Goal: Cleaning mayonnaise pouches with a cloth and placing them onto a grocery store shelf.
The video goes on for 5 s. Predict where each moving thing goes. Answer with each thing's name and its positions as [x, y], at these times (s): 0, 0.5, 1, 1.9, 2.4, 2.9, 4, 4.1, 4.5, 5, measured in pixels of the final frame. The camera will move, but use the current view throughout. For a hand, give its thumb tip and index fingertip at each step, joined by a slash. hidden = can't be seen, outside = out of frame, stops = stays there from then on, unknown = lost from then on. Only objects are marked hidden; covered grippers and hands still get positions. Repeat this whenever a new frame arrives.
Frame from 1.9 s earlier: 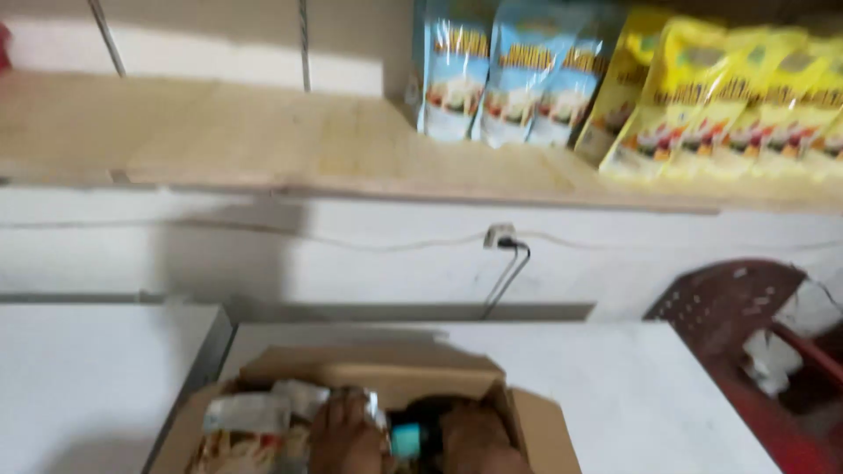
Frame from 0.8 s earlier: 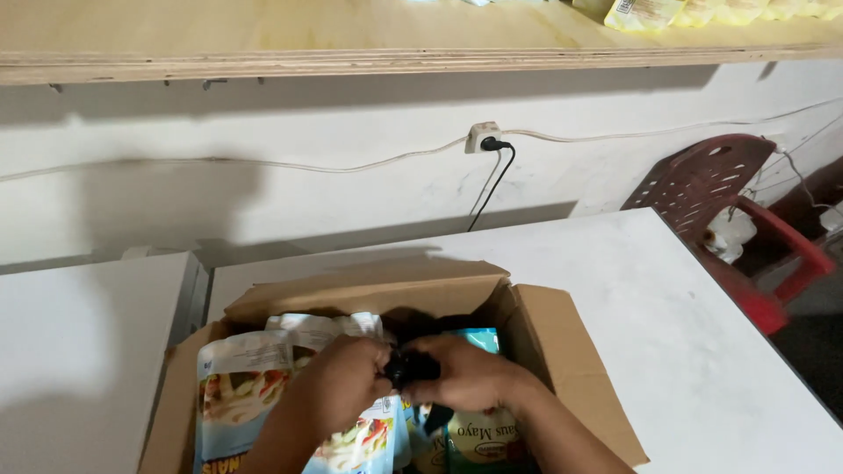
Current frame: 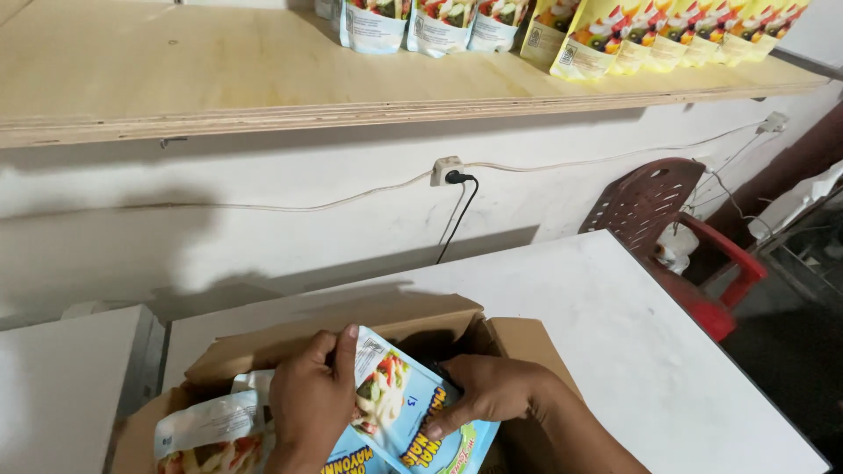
black cloth: [445, 378] [494, 287] [439, 277] [387, 330] [442, 303] [550, 172] [585, 115] [586, 113] [583, 111] [581, 120]
light blue mayonnaise pouch marked 13: [415, 412] [422, 357] [400, 404] [402, 372] [440, 375] [537, 278] outside outside outside outside
left hand: [356, 331]/[346, 356] [318, 328]/[347, 345] [341, 351]/[401, 348] [367, 342]/[394, 331] [422, 372]/[456, 349] [547, 327]/[541, 284] [582, 41]/outside [572, 53]/outside [564, 43]/[521, 6] [571, 53]/[537, 11]
right hand: [434, 431]/[423, 397] [470, 309]/[472, 312] [410, 295]/[424, 281] [386, 362]/[401, 317] [414, 307]/[447, 321] [507, 203]/[580, 193] [568, 88]/[583, 92] [569, 84]/[584, 92] [567, 83]/[595, 94] [570, 92]/[579, 94]

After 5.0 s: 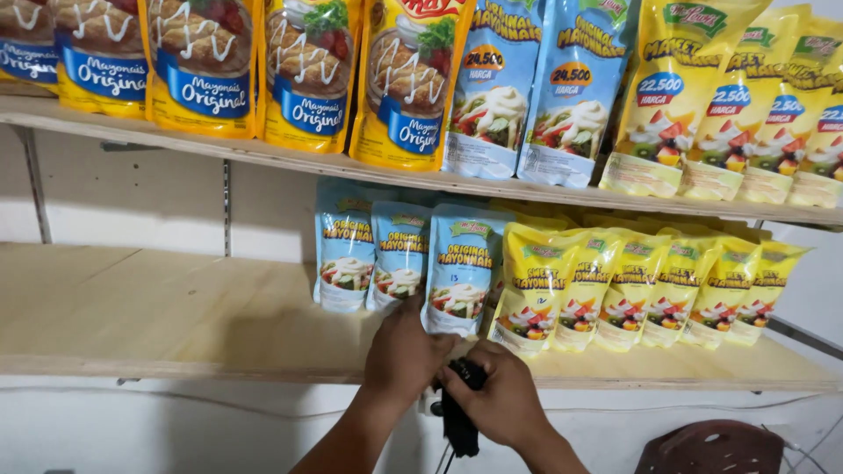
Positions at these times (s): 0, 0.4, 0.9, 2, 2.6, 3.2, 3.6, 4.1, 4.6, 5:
black cloth: [461, 402] outside outside outside outside outside outside outside outside [339, 366]
light blue mayonnaise pouch: hidden hidden outside outside outside outside outside outside outside [407, 425]
left hand: [453, 337]/[425, 301] outside outside outside outside outside outside outside outside outside
right hand: [447, 374]/[462, 374] outside outside outside outside outside outside outside outside [266, 391]/[357, 386]

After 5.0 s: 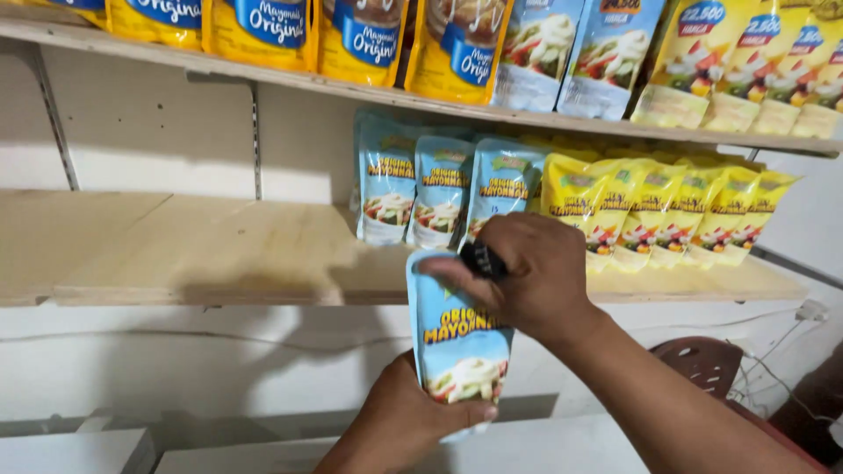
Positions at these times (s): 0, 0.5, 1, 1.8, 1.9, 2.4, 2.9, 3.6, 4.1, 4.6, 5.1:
black cloth: [483, 259] [541, 225] [489, 289] [490, 286] [491, 287] outside outside outside hidden hidden hidden
light blue mayonnaise pouch: [461, 342] [449, 218] [441, 194] [450, 193] [450, 193] [436, 199] stops
light blue mayonnaise pouch: outside outside outside outside outside outside outside outside outside [329, 346] [345, 186]
left hand: [498, 424]/[497, 387] [456, 254]/[458, 236] [452, 222]/[455, 215] [465, 222]/[439, 202] [468, 225]/[436, 199] [390, 420]/[399, 458] outside unknown
right hand: [422, 282]/[498, 275] [505, 154]/[544, 170] [471, 283]/[498, 289] [472, 279]/[495, 289] [472, 283]/[493, 288] outside outside outside [418, 465]/[410, 464] [394, 257]/[381, 253] [413, 261]/[418, 244]

